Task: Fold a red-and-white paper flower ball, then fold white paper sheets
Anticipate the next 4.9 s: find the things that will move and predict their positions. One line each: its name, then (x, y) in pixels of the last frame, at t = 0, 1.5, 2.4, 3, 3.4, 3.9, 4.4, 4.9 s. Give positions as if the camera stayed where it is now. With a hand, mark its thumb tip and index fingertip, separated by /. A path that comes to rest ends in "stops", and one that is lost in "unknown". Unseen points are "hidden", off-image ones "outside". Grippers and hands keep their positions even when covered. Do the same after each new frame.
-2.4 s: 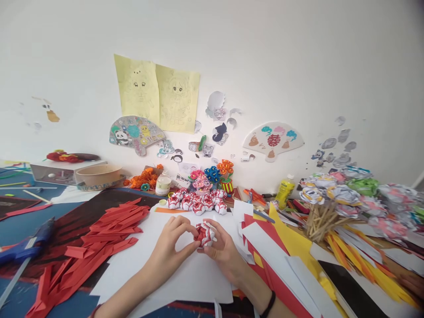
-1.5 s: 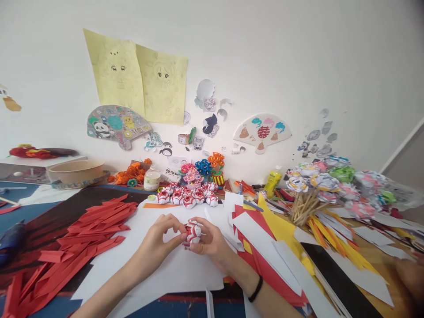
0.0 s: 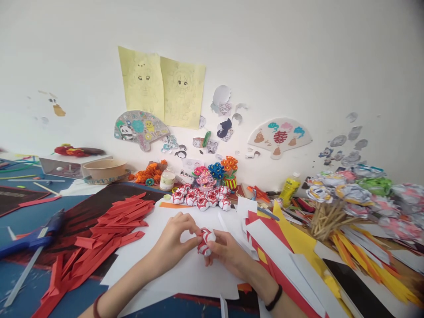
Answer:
red-and-white paper flower ball: (206, 241) (208, 236) (209, 237) (209, 237) (207, 235) stops
right hand: (208, 242)/(202, 244) (209, 243)/(205, 221) (209, 247)/(204, 223) (207, 248)/(204, 223) (206, 251)/(206, 223) (209, 240)/(206, 222) (214, 234)/(208, 219) (214, 234)/(208, 221)

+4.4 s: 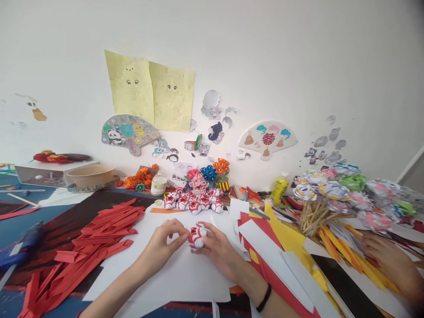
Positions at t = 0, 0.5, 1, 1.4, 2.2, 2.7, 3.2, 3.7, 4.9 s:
red-and-white paper flower ball: (198, 236) (198, 238) (197, 240) (198, 240) (198, 241) (198, 247) (198, 251) (199, 252) (198, 241)
left hand: (190, 233)/(191, 241) (193, 235)/(194, 243) (191, 235)/(192, 244) (194, 236)/(192, 244) (193, 239)/(190, 245) (194, 240)/(190, 248) (194, 238)/(191, 247) (190, 239)/(192, 246) (190, 232)/(192, 232)
right hand: (205, 237)/(199, 223) (205, 238)/(199, 225) (204, 239)/(197, 227) (204, 238)/(197, 227) (202, 242)/(196, 228) (201, 243)/(191, 238) (202, 241)/(193, 251) (204, 240)/(194, 255) (206, 243)/(196, 223)

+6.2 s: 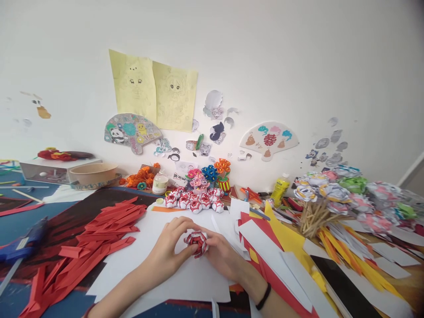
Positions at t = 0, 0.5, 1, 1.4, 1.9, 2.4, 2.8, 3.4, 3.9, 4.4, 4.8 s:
red-and-white paper flower ball: (197, 243) (197, 235) (194, 233) (196, 229) (196, 231) (195, 230) (195, 233) (193, 232) (190, 234) stops
left hand: (197, 243)/(201, 232) (196, 252)/(196, 217) (199, 241)/(197, 214) (200, 240)/(195, 210) (200, 243)/(197, 216) (191, 240)/(196, 217) (191, 243)/(200, 222) (192, 236)/(195, 219) (194, 237)/(194, 219) (192, 236)/(193, 221) (192, 232)/(191, 221)
right hand: (205, 241)/(192, 227) (207, 229)/(195, 220) (203, 224)/(193, 220) (206, 215)/(197, 222) (207, 218)/(194, 223) (192, 234)/(194, 218) (193, 235)/(193, 221) (197, 239)/(194, 218) (196, 244)/(191, 221) (195, 244)/(189, 222) (190, 249)/(192, 218)

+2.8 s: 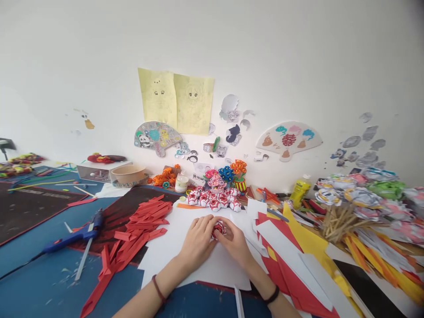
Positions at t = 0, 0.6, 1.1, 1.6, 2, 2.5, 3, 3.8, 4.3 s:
left hand: (214, 237)/(221, 219) (216, 231)/(217, 217) (217, 232)/(216, 217) (215, 231)/(215, 218) (215, 228)/(213, 218) (212, 222)/(214, 216) (213, 239)/(217, 215) (215, 237)/(216, 217) (219, 237)/(218, 217)
right hand: (216, 230)/(215, 218) (219, 234)/(216, 215) (219, 238)/(213, 218) (218, 238)/(212, 219) (214, 242)/(214, 215) (217, 236)/(219, 212) (218, 235)/(219, 211) (222, 235)/(220, 213) (222, 237)/(220, 214)

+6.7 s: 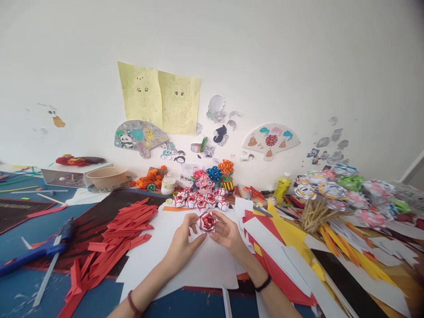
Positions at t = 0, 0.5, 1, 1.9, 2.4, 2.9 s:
red-and-white paper flower ball: (207, 222) (207, 225) (203, 226) (200, 227) (201, 224) (203, 223)
right hand: (211, 236)/(211, 211) (207, 237)/(209, 212) (207, 236)/(208, 214) (204, 240)/(205, 214) (206, 236)/(207, 215) (202, 239)/(208, 213)

